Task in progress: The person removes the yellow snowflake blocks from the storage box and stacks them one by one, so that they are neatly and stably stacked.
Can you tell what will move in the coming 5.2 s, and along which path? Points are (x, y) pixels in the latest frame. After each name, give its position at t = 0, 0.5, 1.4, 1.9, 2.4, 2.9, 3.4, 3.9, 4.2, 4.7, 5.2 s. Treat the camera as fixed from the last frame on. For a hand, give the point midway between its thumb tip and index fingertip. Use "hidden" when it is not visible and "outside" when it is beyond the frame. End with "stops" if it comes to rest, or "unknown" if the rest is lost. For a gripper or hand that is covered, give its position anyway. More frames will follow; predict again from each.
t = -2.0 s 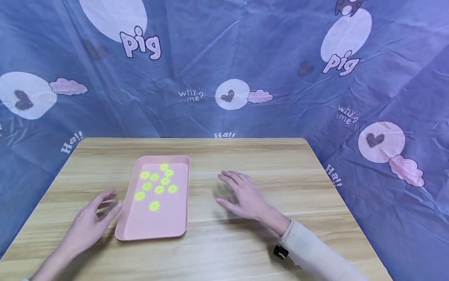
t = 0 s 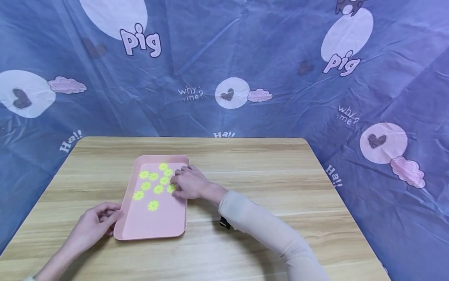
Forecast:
yellow snowflake block: (172, 188) (171, 188) (166, 189) (170, 193) (176, 187) (192, 183) (208, 180) (220, 178) (225, 179) (227, 179) (229, 181)
left hand: (124, 213) (122, 218) (122, 219) (122, 224) (121, 222) (121, 222) (121, 222) (121, 222) (121, 222) (122, 222) (122, 227)
right hand: (174, 191) (172, 193) (169, 192) (172, 191) (179, 185) (197, 181) (214, 178) (226, 177) (231, 178) (233, 178) (235, 179)

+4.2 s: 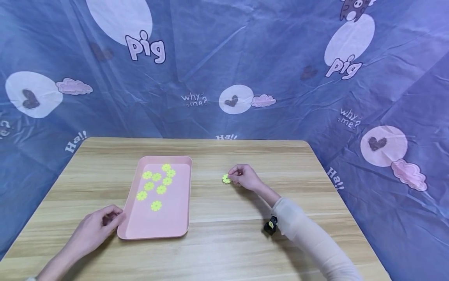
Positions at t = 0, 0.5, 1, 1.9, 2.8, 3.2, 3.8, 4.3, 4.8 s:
yellow snowflake block: (156, 206) (156, 206) (156, 206) (156, 206) (156, 206) (156, 206) (156, 206) (159, 217) (159, 215)
left hand: (126, 219) (126, 219) (126, 224) (126, 224) (127, 228) (127, 228) (128, 226) (130, 234) (129, 233)
right hand: (233, 178) (235, 178) (237, 179) (205, 184) (173, 196) (166, 202) (162, 207) (163, 216) (161, 219)

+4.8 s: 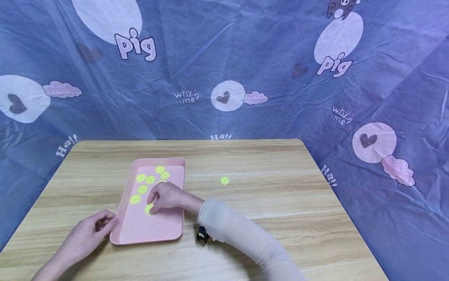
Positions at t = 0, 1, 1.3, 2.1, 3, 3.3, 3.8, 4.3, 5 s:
yellow snowflake block: (150, 208) (150, 203) (150, 200) (166, 190) (200, 178) (211, 174) (222, 175) (224, 178) (224, 178)
right hand: (151, 212) (152, 202) (153, 199) (172, 189) (207, 177) (218, 174) (228, 175) stops

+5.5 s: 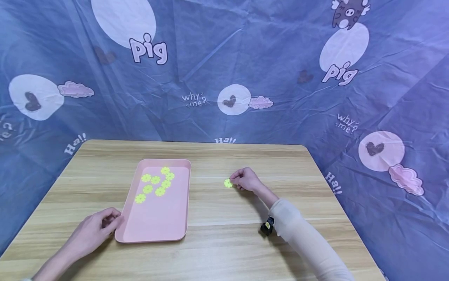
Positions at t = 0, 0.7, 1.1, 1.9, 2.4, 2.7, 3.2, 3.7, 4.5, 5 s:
right hand: (235, 183) (230, 177) (216, 175) (181, 180) (167, 186) (163, 188) (160, 192) stops

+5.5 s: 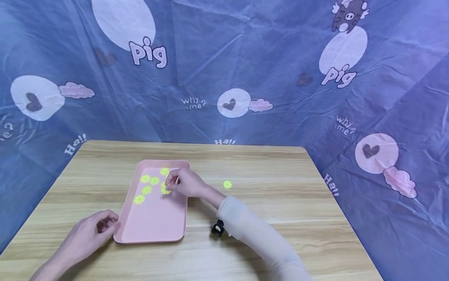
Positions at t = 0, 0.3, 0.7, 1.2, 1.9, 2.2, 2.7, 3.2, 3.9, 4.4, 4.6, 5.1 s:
yellow snowflake block: (166, 190) (173, 186) (185, 181) (205, 175) (230, 182) (233, 183) (231, 185) stops
left hand: (119, 228) (120, 228) (120, 228) (121, 227) (122, 237) stops
right hand: (169, 189) (177, 185) (190, 181) (211, 174) (236, 181) (239, 182) (238, 185) (237, 186) (237, 187) (231, 182) (224, 181) (201, 182)

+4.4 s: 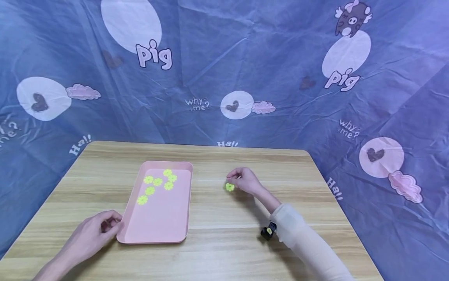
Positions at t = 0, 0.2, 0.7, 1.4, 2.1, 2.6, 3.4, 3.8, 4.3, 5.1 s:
right hand: (231, 181) (224, 180) (202, 179) (178, 180) (171, 186) (170, 186) (165, 193) (165, 193) (167, 192) (174, 192)

